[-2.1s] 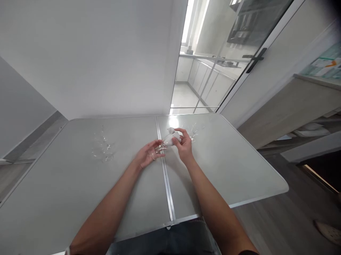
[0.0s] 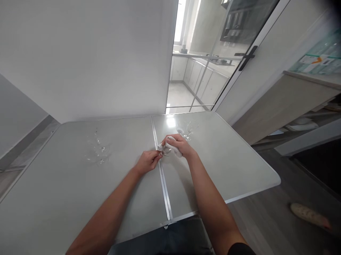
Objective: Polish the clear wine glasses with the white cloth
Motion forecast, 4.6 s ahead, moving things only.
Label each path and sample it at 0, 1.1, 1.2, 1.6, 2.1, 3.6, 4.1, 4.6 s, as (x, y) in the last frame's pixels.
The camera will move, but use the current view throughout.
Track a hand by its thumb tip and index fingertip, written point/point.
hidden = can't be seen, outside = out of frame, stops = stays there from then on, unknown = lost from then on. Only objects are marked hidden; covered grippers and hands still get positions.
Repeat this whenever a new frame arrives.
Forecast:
white cloth: (172, 147) (163, 151) (161, 150) (163, 150) (164, 143) (155, 154) (156, 157) (156, 157)
clear wine glass: (166, 149) (162, 143) (162, 142) (163, 143) (163, 141) (151, 146) stops
left hand: (160, 157)/(162, 158) (158, 151)/(156, 159) (160, 151)/(159, 156) (158, 152)/(159, 159) (162, 154)/(161, 158) (149, 145)/(153, 139) (144, 144)/(155, 141) (145, 143)/(154, 140)
right hand: (166, 139)/(164, 145) (164, 141)/(159, 138) (158, 142)/(159, 138) (161, 142)/(157, 140) (158, 141)/(164, 134) (147, 152)/(150, 152) (152, 150)/(153, 160) (151, 150)/(152, 158)

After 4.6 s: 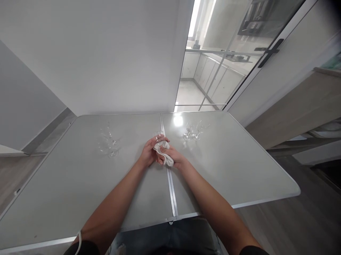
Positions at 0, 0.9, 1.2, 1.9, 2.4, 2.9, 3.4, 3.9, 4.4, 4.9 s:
white cloth: (164, 153) (163, 148) (165, 156) (167, 154) (165, 157) (172, 140) (167, 146) (166, 145) (165, 146) (164, 149)
clear wine glass: (159, 141) (160, 141) (158, 144) (159, 142) (158, 144) (152, 135) (155, 136) (152, 142) stops
left hand: (154, 139)/(163, 137) (157, 140)/(163, 135) (151, 146)/(162, 139) (154, 143)/(164, 137) (151, 146)/(162, 137) (147, 135)/(149, 129) (156, 138)/(152, 130) (161, 140)/(157, 137) stops
right hand: (160, 146)/(160, 154) (157, 146)/(160, 144) (161, 150)/(160, 158) (162, 147)/(162, 156) (161, 149)/(162, 158) (175, 138)/(175, 135) (166, 140)/(167, 139) (167, 141)/(166, 139) (164, 147)/(165, 144) (163, 150)/(162, 144)

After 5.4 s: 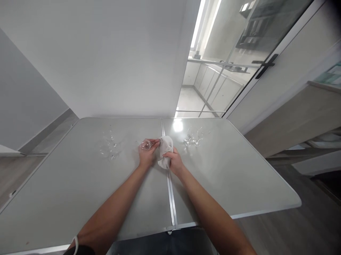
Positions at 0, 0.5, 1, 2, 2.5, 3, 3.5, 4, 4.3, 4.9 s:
white cloth: (166, 152) (166, 151) (163, 152) (172, 149) (168, 159) (193, 147) (213, 151) (207, 149) (206, 149) (212, 159)
clear wine glass: (150, 145) (152, 145) (149, 142) (149, 142) (160, 146) (219, 147) (222, 139) (212, 136) (210, 136) (207, 136)
left hand: (161, 143)/(156, 141) (162, 144)/(157, 141) (158, 141)/(154, 139) (158, 141)/(154, 139) (166, 148)/(165, 144) (158, 140)/(159, 137) (158, 140)/(161, 141) (157, 139)/(162, 143) (157, 140)/(162, 146) (157, 141)/(163, 147)
right hand: (164, 153)/(165, 148) (164, 153)/(164, 148) (163, 154)/(163, 149) (174, 144)/(173, 144) (164, 149)/(164, 145) (196, 137)/(197, 134) (215, 141)/(215, 141) (208, 139)/(208, 140) (206, 139)/(207, 140) (209, 148)/(212, 152)

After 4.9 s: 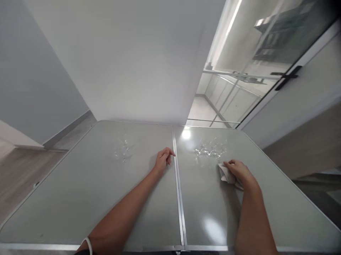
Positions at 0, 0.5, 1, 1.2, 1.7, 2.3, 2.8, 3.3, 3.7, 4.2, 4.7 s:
white cloth: (226, 174) (190, 162) (183, 160) (182, 157) (181, 153) (179, 156) (174, 161) stops
clear wine glass: (120, 154) (120, 154) (120, 154) (120, 154) (125, 154) (171, 160) (169, 162) stops
left hand: (169, 148)/(174, 155) (166, 148)/(172, 155) (156, 151)/(158, 156) (134, 157)/(123, 157) (138, 153)/(129, 148) (171, 166)/(168, 156) (171, 170)/(169, 158) stops
right hand: (223, 162)/(226, 165) (193, 150)/(190, 150) (192, 149)/(189, 148) (191, 150)/(187, 149) (191, 150)/(190, 147) (179, 163)/(179, 157) (183, 171)/(177, 150) (184, 171)/(175, 151) (182, 171)/(173, 152) stops

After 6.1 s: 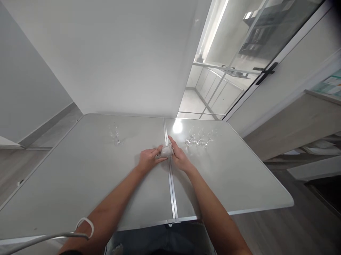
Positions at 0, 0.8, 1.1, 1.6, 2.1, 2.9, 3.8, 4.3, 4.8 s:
white cloth: (167, 150) (174, 146) (167, 150) (168, 149) (173, 144) (170, 147) (167, 144) (172, 155) (169, 152)
left hand: (166, 158)/(162, 147) (166, 159)/(162, 147) (165, 158)/(161, 147) (166, 158)/(162, 148) (166, 157)/(161, 144) (161, 152)/(160, 156) (161, 154)/(159, 158) (164, 159)/(163, 158) (160, 150)/(158, 157)
right hand: (173, 156)/(169, 138) (177, 154)/(175, 136) (174, 157)/(169, 138) (174, 156)/(168, 139) (176, 150)/(178, 135) (168, 152)/(164, 150) (165, 154)/(163, 151) (174, 143)/(172, 148) (174, 146)/(168, 146)

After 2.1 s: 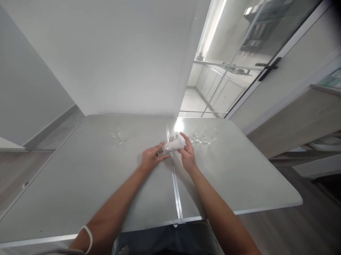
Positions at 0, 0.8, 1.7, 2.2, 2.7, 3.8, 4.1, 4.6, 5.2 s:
white cloth: (175, 144) (173, 146) (169, 143) (175, 154) (172, 152) (169, 157) (168, 157) (168, 158) (169, 160)
clear wine glass: (167, 148) (168, 149) (167, 149) (170, 154) (167, 149) (167, 149) (163, 146) (164, 144) (159, 145)
left hand: (168, 156)/(164, 144) (163, 152)/(163, 156) (163, 153)/(162, 158) (167, 158)/(166, 157) (162, 150)/(161, 157) (165, 154)/(164, 160) (162, 152)/(160, 160) (163, 151)/(160, 159) (158, 147)/(159, 138)
right hand: (179, 150)/(181, 135) (170, 151)/(167, 149) (168, 154)/(165, 151) (177, 143)/(175, 148) (176, 145)/(171, 145) (177, 143)/(168, 143) (165, 152)/(166, 146) (163, 153)/(168, 148) (164, 152)/(163, 153)

